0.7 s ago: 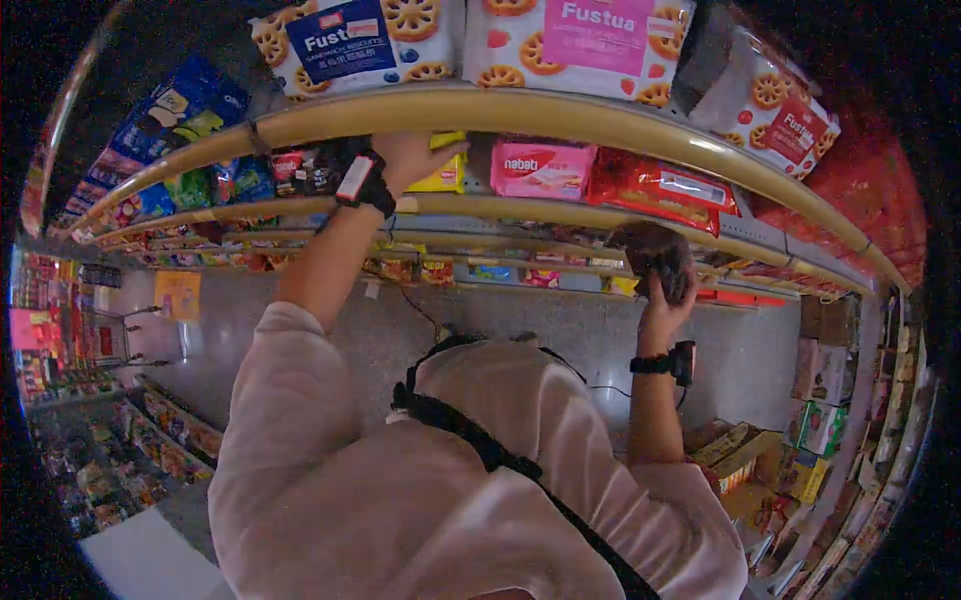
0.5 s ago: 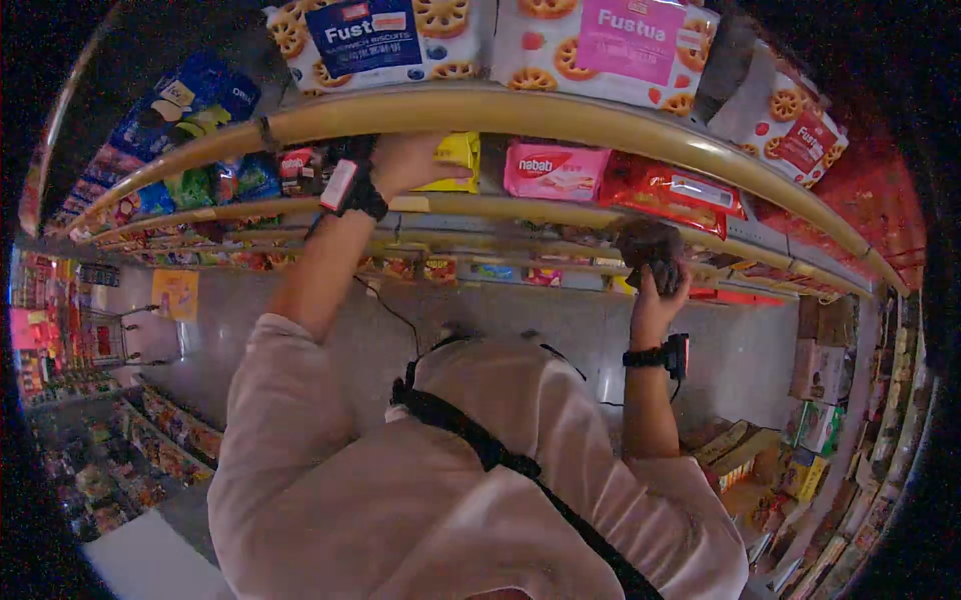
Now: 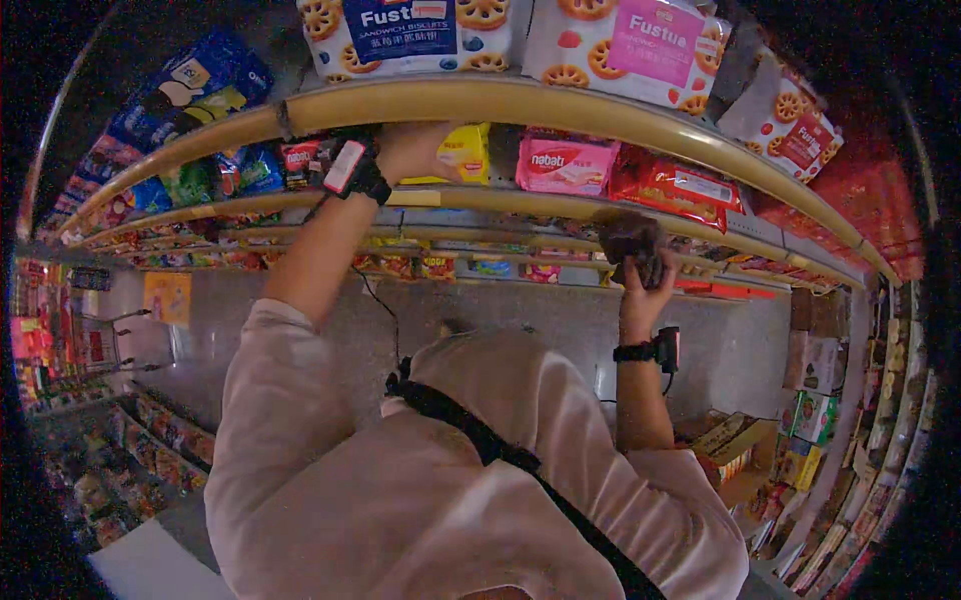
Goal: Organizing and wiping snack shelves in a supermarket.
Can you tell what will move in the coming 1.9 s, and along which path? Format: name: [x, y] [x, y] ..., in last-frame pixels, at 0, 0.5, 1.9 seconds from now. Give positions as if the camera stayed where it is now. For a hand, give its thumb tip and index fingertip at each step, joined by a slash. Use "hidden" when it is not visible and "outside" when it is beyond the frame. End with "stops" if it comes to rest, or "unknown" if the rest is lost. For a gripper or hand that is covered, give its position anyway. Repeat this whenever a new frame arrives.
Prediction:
dark brown cleaning cloth: [632, 246] [629, 248] [472, 260]
left hand: [456, 173]/[466, 112] [449, 183]/[469, 123] [454, 243]/[457, 222]
right hand: [629, 260]/[656, 246] [623, 263]/[651, 250] [466, 274]/[472, 242]

